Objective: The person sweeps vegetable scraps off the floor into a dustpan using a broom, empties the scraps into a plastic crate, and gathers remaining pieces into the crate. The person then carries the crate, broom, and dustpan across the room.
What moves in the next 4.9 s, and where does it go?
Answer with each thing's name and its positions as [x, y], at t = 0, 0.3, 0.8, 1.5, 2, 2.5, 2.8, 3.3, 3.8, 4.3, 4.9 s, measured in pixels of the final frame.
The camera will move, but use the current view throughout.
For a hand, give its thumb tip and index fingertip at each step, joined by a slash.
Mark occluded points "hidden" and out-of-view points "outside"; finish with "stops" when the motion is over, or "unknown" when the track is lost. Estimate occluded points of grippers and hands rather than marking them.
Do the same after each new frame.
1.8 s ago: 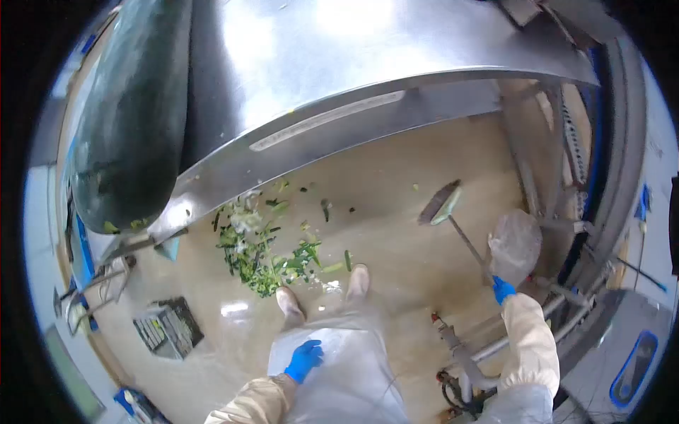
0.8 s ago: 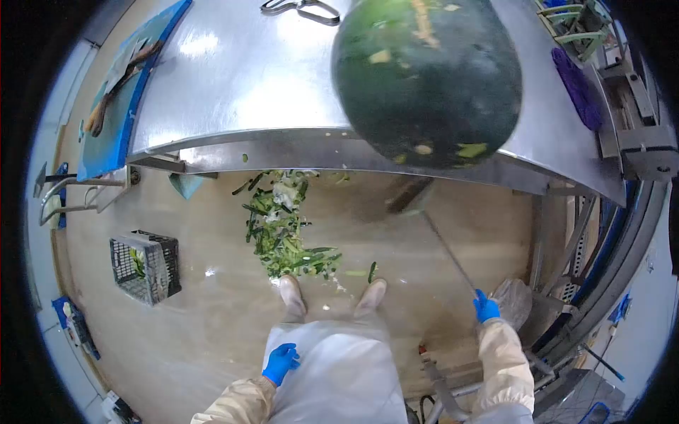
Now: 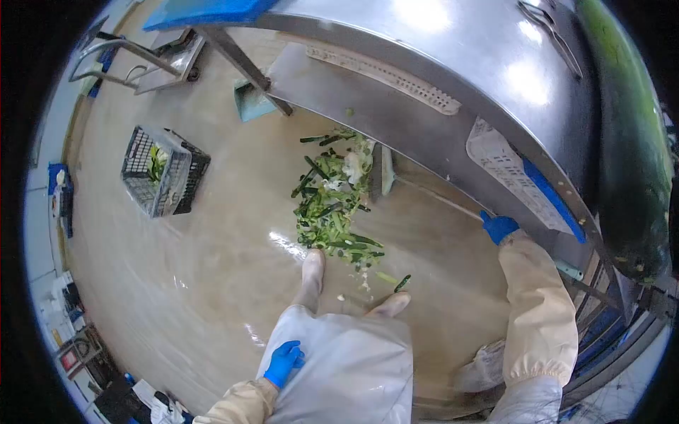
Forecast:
pale green broom with metal handle: [435, 196] [419, 186] [373, 204] [414, 177] [351, 184] [378, 261] [409, 200] [384, 270] [360, 261] [295, 241] [269, 149]
large pile of green vegetable scraps: [334, 201] [328, 197] [309, 207] [282, 208] [291, 210] [300, 210] stops
left hand: [297, 350]/[300, 345] [287, 353]/[292, 348] [281, 356]/[285, 350] [260, 325]/[263, 318] [257, 309]/[259, 303] [244, 305]/[248, 297] [232, 307]/[235, 297] [193, 282]/[199, 274] [158, 251]/[164, 246] [156, 188]/[158, 178] [182, 27]/[184, 27]
right hand: [488, 226]/[486, 212] [462, 196]/[471, 200] [410, 206]/[432, 218] [453, 217]/[461, 216] [413, 208]/[417, 201] [395, 383]/[406, 369] [426, 331]/[435, 297] [380, 405]/[392, 378] [349, 381]/[370, 352] [287, 373]/[298, 341] [250, 189]/[266, 171]

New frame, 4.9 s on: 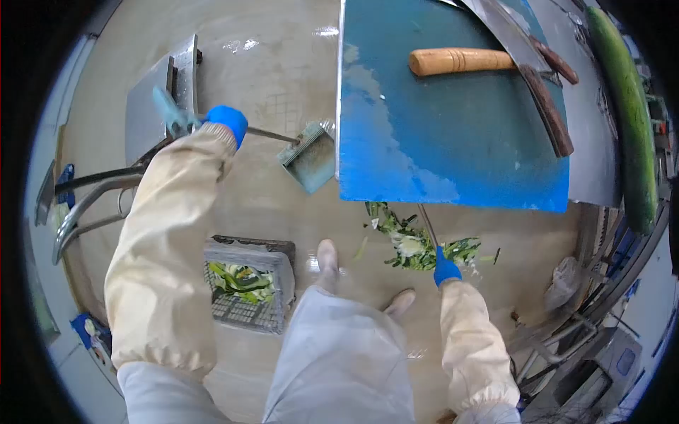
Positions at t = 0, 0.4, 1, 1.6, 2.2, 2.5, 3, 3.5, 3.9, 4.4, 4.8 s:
pale green broom with metal handle: [430, 228] [418, 253] [443, 321] [500, 323] [468, 314] [457, 320] [463, 321] [466, 325] [477, 355] [453, 365] [437, 359]
teal long-handled dustpan: [309, 159] [310, 192] [304, 209] [343, 247] [388, 256] [408, 261] [397, 262] [422, 256] [399, 268] [285, 287] [192, 288]
large pile of green vegetable scraps: [416, 244] [425, 249] [430, 258] [448, 268] [455, 273] [455, 273] [459, 275] [472, 279] [452, 297] [260, 401] [240, 284]
left hand: [234, 129]/[233, 129] [220, 204]/[218, 206] [262, 292]/[262, 292] [351, 327]/[352, 327] [441, 342]/[441, 340] [473, 348]/[474, 342] [422, 353]/[421, 358] [470, 334]/[465, 338] [383, 401]/[382, 384] outside outside
right hand: [440, 266]/[441, 247] [444, 296]/[442, 280] [438, 364]/[444, 350] [486, 336]/[490, 332] [450, 339]/[457, 331] [441, 346]/[446, 336] [451, 346]/[452, 337] [457, 350]/[460, 338] [472, 397]/[475, 385] [459, 391]/[461, 379] [450, 387]/[452, 377]

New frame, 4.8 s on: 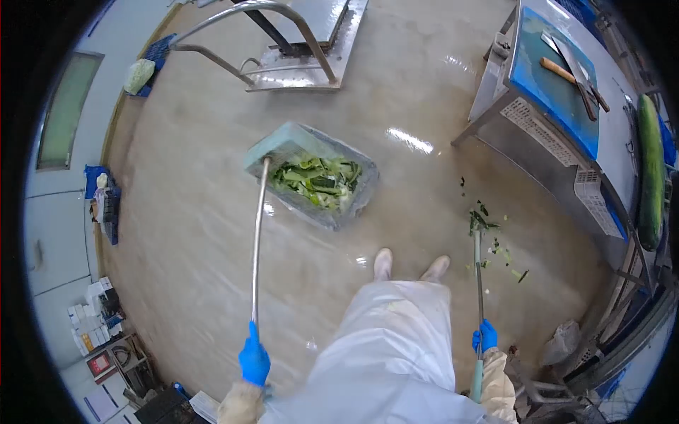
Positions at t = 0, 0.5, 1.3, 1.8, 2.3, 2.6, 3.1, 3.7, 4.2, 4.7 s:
pale green broom with metal handle: [480, 291] [507, 316] [512, 312] [454, 369] [494, 335] [500, 351] [538, 329] [529, 283] [553, 277] [548, 222]
teal long-handled dustpan: [278, 152] [306, 164] [488, 229] [481, 259] [493, 255] [494, 240] [486, 256] [472, 241] [448, 235] [439, 230]
left hand: [259, 345]/[251, 322] [275, 301]/[267, 281] [435, 343]/[428, 325] [427, 321]/[424, 304] [440, 308]/[438, 291] [441, 314]/[439, 296] [461, 335]/[451, 322] [434, 323]/[425, 310] [412, 324]/[404, 312] [429, 326]/[418, 317]
right hand: [482, 325]/[484, 318] [495, 344]/[497, 341] [504, 334]/[500, 329] [434, 391]/[431, 390] [475, 347]/[470, 349] [483, 373]/[476, 377] [536, 358]/[536, 361] [537, 301]/[537, 301] [554, 308]/[555, 313] [565, 240]/[569, 241]

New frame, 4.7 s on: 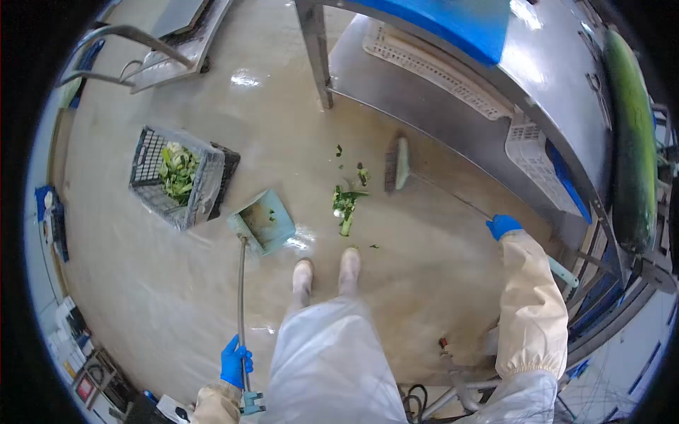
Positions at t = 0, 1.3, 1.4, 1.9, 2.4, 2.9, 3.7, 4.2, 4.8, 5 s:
pale green broom with metal handle: [456, 197] [361, 271] [367, 279] [371, 287] [392, 297] [382, 329] [394, 308] [382, 304] [362, 315] [326, 314]
teal long-handled dustpan: [262, 223] [239, 259] [243, 263] [317, 260] [316, 255] [313, 258] [292, 273] [308, 264] [290, 256] [287, 253]
small pile of green vegetable bits: [346, 204] [296, 254] [295, 252] [343, 239] [317, 242] [312, 250] [296, 260] [308, 250] [295, 248] [290, 251]
left hand: [244, 350]/[238, 336] [218, 341]/[219, 329] [220, 331]/[223, 322] [286, 308]/[279, 304] [266, 294]/[264, 297] [256, 303]/[252, 306] [245, 302]/[239, 304] [255, 290]/[251, 298] [244, 298]/[241, 294] [238, 295]/[236, 292]
right hand: [486, 224]/[495, 225] [389, 305]/[393, 295] [391, 331]/[395, 313] [361, 316]/[368, 305] [379, 343]/[387, 326] [372, 371]/[377, 359] [374, 327]/[381, 320] [372, 344]/[380, 327] [350, 352]/[360, 336] [336, 357]/[339, 337]

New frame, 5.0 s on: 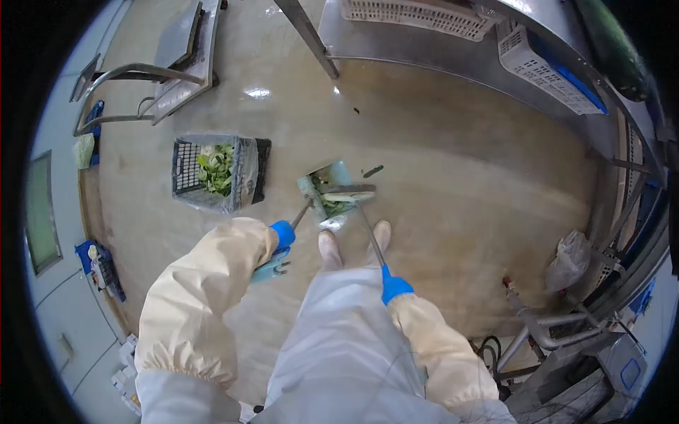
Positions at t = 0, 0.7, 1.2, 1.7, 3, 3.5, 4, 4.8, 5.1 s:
pale green broom with metal handle: [375, 242] [407, 232] [387, 226] [400, 203] [369, 179] [392, 157] [259, 203] [164, 202] [182, 217]
teal long-handled dustpan: [327, 191] [327, 193] [339, 199] [348, 187] [306, 149] [155, 161] [154, 194] [125, 220] [125, 219]
small pile of green vegetable bits: [332, 198] [331, 197] [345, 204] [352, 189] [316, 153] [139, 176] [169, 207] hidden hidden
left hand: [287, 239]/[285, 240] [286, 250]/[285, 248] [305, 243]/[302, 243] [302, 242]/[299, 244] [273, 200]/[272, 209] [210, 353]/[196, 337] [190, 298]/[181, 285] [162, 300]/[163, 290] [164, 302]/[162, 292]
right hand: [392, 287]/[392, 265] [416, 287]/[415, 265] [412, 271]/[407, 253] [429, 252]/[424, 231] [394, 232]/[396, 211] [414, 248]/[418, 244] [314, 291]/[316, 290] [197, 235]/[191, 221] [208, 244]/[203, 228]

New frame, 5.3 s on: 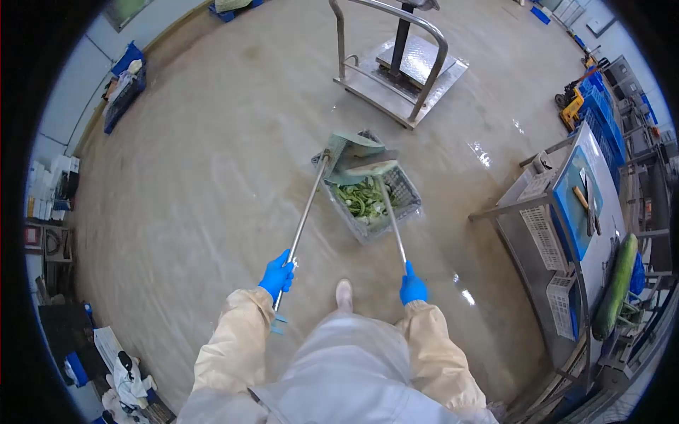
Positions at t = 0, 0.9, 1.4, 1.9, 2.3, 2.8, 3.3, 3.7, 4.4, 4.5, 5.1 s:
pale green broom with metal handle: [394, 223] [388, 220] [382, 209] [376, 211] [393, 224] [395, 229] [411, 248] [360, 274] [303, 207] [300, 204] [279, 210]
teal long-handled dustpan: [349, 158] [351, 158] [352, 149] [350, 146] [349, 149] [341, 150] [337, 156] [257, 176] [259, 190] [258, 187] [268, 191]
left hand: [292, 266]/[291, 251] [298, 267]/[297, 252] [307, 262]/[305, 247] [308, 261]/[307, 250] [300, 262]/[298, 247] [296, 266]/[297, 258] [295, 286]/[289, 272] [229, 300]/[231, 291] [247, 222]/[246, 226] [246, 214]/[242, 217] [241, 216]/[235, 215]
right hand: [405, 279]/[408, 263] [397, 275]/[400, 258] [383, 266]/[389, 251] [381, 272]/[387, 254] [392, 281]/[398, 267] [399, 287]/[404, 271] [409, 291]/[414, 279] [378, 325]/[380, 305] [298, 217]/[301, 227] [295, 220]/[299, 228] [276, 218]/[279, 216]

